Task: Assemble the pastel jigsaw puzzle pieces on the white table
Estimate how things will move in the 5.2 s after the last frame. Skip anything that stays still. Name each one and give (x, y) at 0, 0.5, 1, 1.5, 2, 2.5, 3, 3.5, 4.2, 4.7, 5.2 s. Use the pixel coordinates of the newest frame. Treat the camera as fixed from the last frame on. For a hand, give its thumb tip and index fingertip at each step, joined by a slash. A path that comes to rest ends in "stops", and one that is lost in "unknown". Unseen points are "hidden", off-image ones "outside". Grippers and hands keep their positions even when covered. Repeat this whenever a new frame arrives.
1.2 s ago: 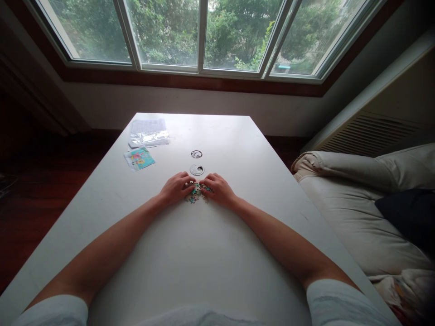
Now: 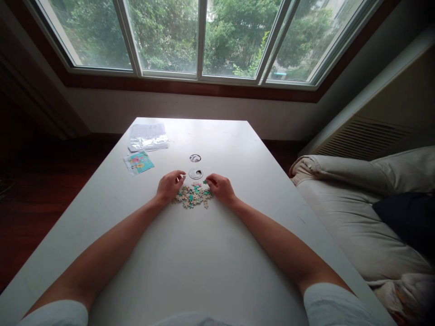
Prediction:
left hand: (184, 179)/(186, 176) (181, 182)/(186, 181) (191, 188)/(198, 186) (192, 188)/(198, 187) (187, 182)/(188, 178) (191, 189)/(195, 187) (188, 187)/(193, 185) (188, 184)/(192, 178) (188, 185)/(192, 180) (195, 196)/(201, 187) (196, 196)/(202, 191)
right hand: (208, 181)/(206, 182) (212, 180)/(209, 179) (210, 181)/(206, 182) (205, 189)/(204, 190) (215, 177)/(213, 175) (210, 188)/(209, 188) (210, 191)/(208, 188) (211, 182)/(210, 182) (215, 179)/(212, 178) (209, 188)/(206, 187) (210, 182)/(209, 184)

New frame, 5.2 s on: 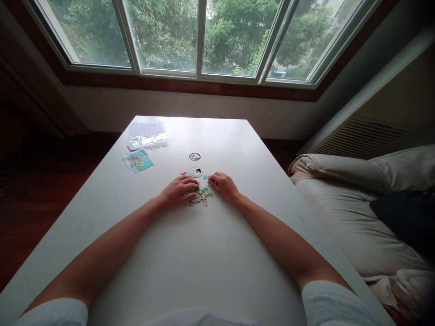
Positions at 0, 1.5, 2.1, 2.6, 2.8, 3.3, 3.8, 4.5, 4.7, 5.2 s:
pile of pastel jigsaw pieces: (200, 196) (194, 194) (198, 196) (196, 195) (192, 195) (192, 194) (196, 195) (189, 195) (189, 196) (192, 194)
left hand: (196, 194)/(202, 190) (189, 180)/(192, 177) (191, 191)/(192, 189) (188, 184)/(189, 186) (181, 179)/(183, 180) (178, 178)/(180, 178) (191, 189)/(195, 189) (184, 179)/(188, 180) (188, 184)/(192, 184) (187, 184)/(191, 184)
right hand: (210, 181)/(209, 183) (202, 190)/(202, 189) (218, 173)/(216, 175) (215, 178)/(212, 178) (212, 184)/(209, 183) (213, 178)/(209, 179) (211, 185)/(207, 185) (198, 195)/(193, 190) (197, 194)/(193, 191) (201, 185)/(195, 183)

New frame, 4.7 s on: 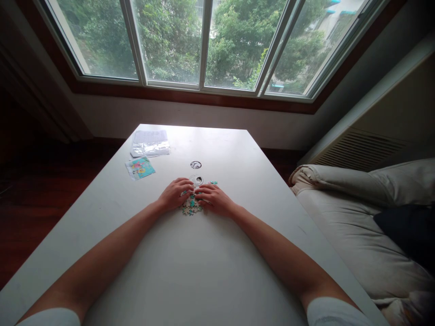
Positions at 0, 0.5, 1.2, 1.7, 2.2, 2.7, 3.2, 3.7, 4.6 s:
left hand: (190, 193)/(194, 193) (189, 193)/(193, 193) (188, 190)/(193, 185) (192, 201)/(194, 198) (192, 203)/(193, 200) (187, 191)/(190, 191) (184, 188)/(187, 188) (191, 193)/(191, 194) (174, 184)/(174, 186)
right hand: (199, 203)/(195, 200) (203, 194)/(197, 192) (205, 190)/(201, 188) (201, 207)/(199, 200) (202, 197)/(201, 198) (214, 187)/(216, 192) (207, 193)/(204, 192) (206, 192)/(200, 188) (210, 201)/(209, 201)

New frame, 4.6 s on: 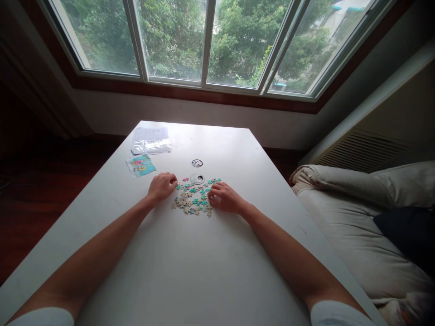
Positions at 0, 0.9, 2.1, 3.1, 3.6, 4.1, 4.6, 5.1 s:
pile of pastel jigsaw pieces: (194, 198) (198, 200) (196, 195) (197, 189) stops
left hand: (176, 182)/(176, 185) (186, 197)/(184, 196) (197, 201)/(195, 182) (189, 185)/(190, 175) (187, 184)/(190, 181) (187, 187)/(189, 185) (186, 193)/(187, 192) (190, 190)/(191, 191)
right hand: (212, 200)/(211, 200) (210, 194)/(207, 192) (201, 204)/(200, 185) (206, 186)/(206, 178) (206, 189)/(203, 181) (207, 190)/(207, 189) (201, 212)/(202, 206) (204, 198)/(206, 201)

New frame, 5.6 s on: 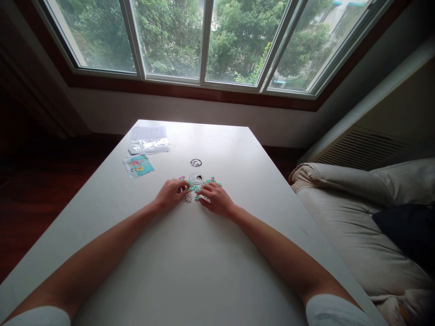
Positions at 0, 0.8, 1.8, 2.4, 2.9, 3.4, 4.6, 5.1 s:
left hand: (188, 191)/(191, 188) (186, 187)/(183, 193) (181, 198)/(184, 198) (166, 178)/(169, 178) (173, 182)/(174, 180) (177, 183)/(178, 182) (172, 177)/(174, 176) (172, 177)/(174, 177)
right hand: (200, 199)/(198, 197) (194, 203)/(194, 202) (220, 180)/(220, 182) (214, 192)/(215, 191) (225, 176)/(226, 179) (219, 180)/(220, 181) (212, 200)/(210, 199) (213, 195)/(208, 197)

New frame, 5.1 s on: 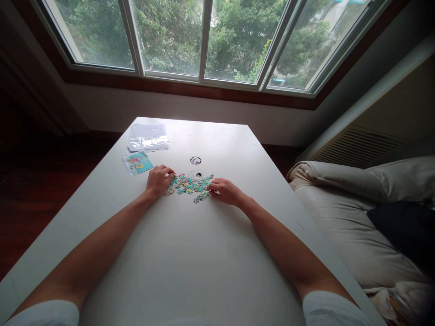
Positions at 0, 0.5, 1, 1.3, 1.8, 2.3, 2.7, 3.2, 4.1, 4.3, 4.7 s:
left hand: (173, 174)/(174, 175) (168, 173)/(168, 174) (180, 186)/(180, 186) (180, 185)/(181, 186) (177, 181)/(183, 180) (176, 183)/(175, 186) (169, 193)/(168, 191) (171, 191)/(173, 193) (193, 193)/(194, 191) stops
right hand: (213, 192)/(208, 194) (224, 175)/(222, 174) (222, 178)/(219, 178) (217, 180)/(215, 181) (214, 183)/(212, 184) (209, 190)/(206, 188) (208, 196)/(205, 194) (208, 196)/(207, 196) (202, 200)/(196, 198) (203, 199)/(198, 197) (205, 198)/(202, 197)

